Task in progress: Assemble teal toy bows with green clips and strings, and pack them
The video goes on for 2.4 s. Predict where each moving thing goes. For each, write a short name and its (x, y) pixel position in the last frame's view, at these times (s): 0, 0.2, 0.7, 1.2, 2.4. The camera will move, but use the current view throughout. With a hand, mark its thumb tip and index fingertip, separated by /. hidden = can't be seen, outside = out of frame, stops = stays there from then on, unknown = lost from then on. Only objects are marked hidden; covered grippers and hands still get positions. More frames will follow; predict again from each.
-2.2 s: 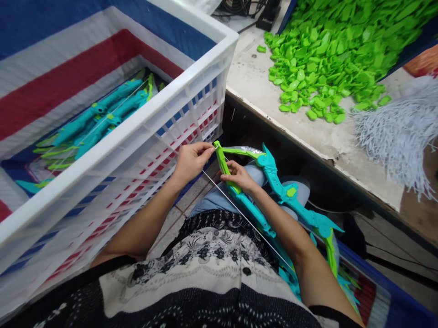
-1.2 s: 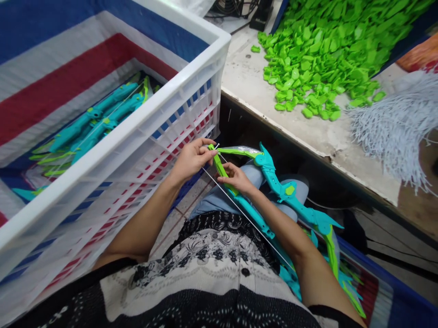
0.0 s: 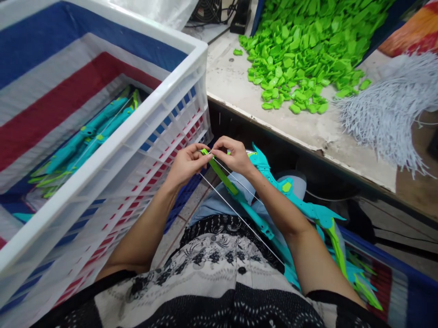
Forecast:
teal toy bow with green tips: (285, 189) (286, 189) (294, 188) stops
white bow string: (243, 220) (249, 208) (255, 214) (262, 222) (253, 228)
left hand: (214, 155)/(210, 151) (212, 152)/(210, 149) (219, 135)/(214, 137) (213, 143)/(211, 145) (215, 153)/(216, 152)
right hand: (210, 152)/(212, 155) (227, 130)/(229, 134) (207, 160)/(207, 165) (217, 141)/(212, 142) (217, 152)/(217, 157)

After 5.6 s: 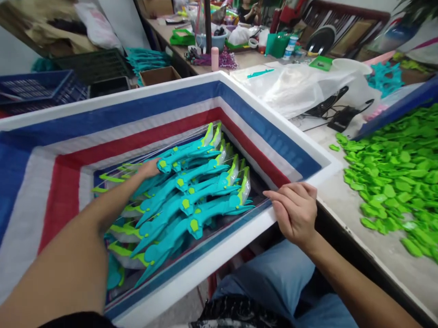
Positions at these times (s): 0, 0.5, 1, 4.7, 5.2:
teal toy bow with green tips: (165, 165) (172, 169) (165, 148) hidden hidden
left hand: (169, 170)/(165, 162) (173, 173)/(168, 165) (167, 150)/(162, 145) unknown
right hand: (275, 201)/(263, 196) (275, 200)/(263, 194) (276, 200)/(263, 194) outside outside

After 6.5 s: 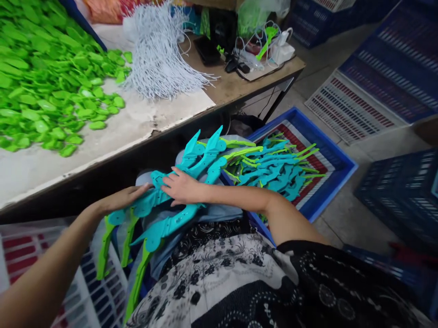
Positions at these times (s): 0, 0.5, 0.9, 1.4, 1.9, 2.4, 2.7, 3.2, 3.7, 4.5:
teal toy bow with green tips: (164, 185) (160, 177) (157, 172) (158, 180) (162, 179) (159, 179) (159, 179) (159, 179) (156, 175) (160, 175)
teal toy bow with green tips: (179, 182) (201, 209) (200, 203) stops
small green plastic clip: hidden hidden hidden (108, 135) (114, 137) (157, 178) (160, 181) (159, 179) hidden hidden
right hand: (168, 205)/(163, 191) (185, 236)/(179, 219) (102, 145)/(110, 145) (111, 137)/(111, 135) (116, 140)/(112, 140) (160, 186)/(159, 182) (161, 183)/(160, 180) (152, 168)/(152, 163) (77, 116)/(85, 113) (121, 130)/(120, 131)

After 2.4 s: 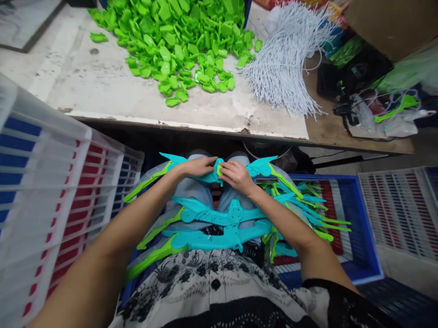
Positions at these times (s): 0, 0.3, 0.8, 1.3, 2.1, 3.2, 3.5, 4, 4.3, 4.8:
teal toy bow with green tips: (218, 170) (219, 171) (220, 171) (221, 166) (224, 169) (227, 171) (226, 171) (225, 172) (223, 170) (216, 165)
small green plastic clip: hidden hidden hidden hidden (229, 105) (226, 172) (226, 172) (225, 173) (224, 174) (216, 161)
left hand: (215, 170)/(220, 160) (225, 169)/(222, 166) (220, 174)/(218, 162) (226, 174)/(217, 168) (230, 168)/(221, 167) (228, 164)/(227, 165) (227, 167)/(227, 164) (227, 172)/(225, 164) (229, 170)/(223, 167) (213, 172)/(220, 165)
right hand: (219, 178)/(218, 173) (221, 176)/(219, 172) (224, 159)/(223, 154) (197, 77)/(202, 78) (224, 112)/(221, 112) (227, 179)/(224, 174) (226, 176)/(223, 170) (225, 177)/(227, 159) (222, 178)/(226, 160) (280, 113)/(273, 113)

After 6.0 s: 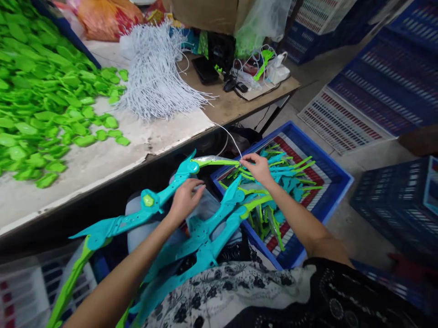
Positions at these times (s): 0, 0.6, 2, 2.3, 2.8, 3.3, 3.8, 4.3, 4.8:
teal toy bow with green tips: (149, 201) (149, 200) (151, 204) (145, 207) (150, 211) (149, 212) (150, 214) (153, 212) (140, 227)
white bow string: (233, 139) (224, 142) (136, 281) (122, 250) (118, 243) (118, 242) (119, 243) (120, 241) (129, 239)
left hand: (204, 186)/(204, 183) (237, 169)/(238, 169) (94, 283)/(103, 286) (25, 306)/(40, 305) outside outside outside outside outside
right hand: (241, 160)/(241, 160) (237, 165)/(237, 166) (120, 235)/(102, 228) (119, 232)/(99, 226) (128, 230)/(120, 226) (126, 232)/(119, 225) (127, 231)/(119, 227) (130, 230)/(122, 223) (117, 231)/(111, 223)

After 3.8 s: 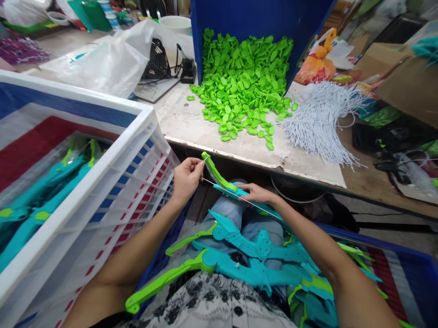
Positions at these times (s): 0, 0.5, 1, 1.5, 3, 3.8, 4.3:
teal toy bow with green tips: (257, 202) (257, 202) (260, 208) (264, 216) (277, 224) stops
white bow string: (264, 210) (265, 211) (267, 214) (260, 215) (299, 231) (297, 230) (296, 223)
left hand: (205, 162)/(204, 165) (208, 163)/(206, 166) (207, 164)/(204, 163) (203, 171)/(200, 170) (204, 164)/(202, 164) (209, 166)/(206, 169) (210, 158)/(212, 156)
right hand: (240, 199)/(231, 189) (240, 200)/(232, 188) (235, 193)/(231, 183) (203, 169)/(205, 172) (202, 164)/(197, 154) (210, 165)/(208, 167) (237, 190)/(235, 187)

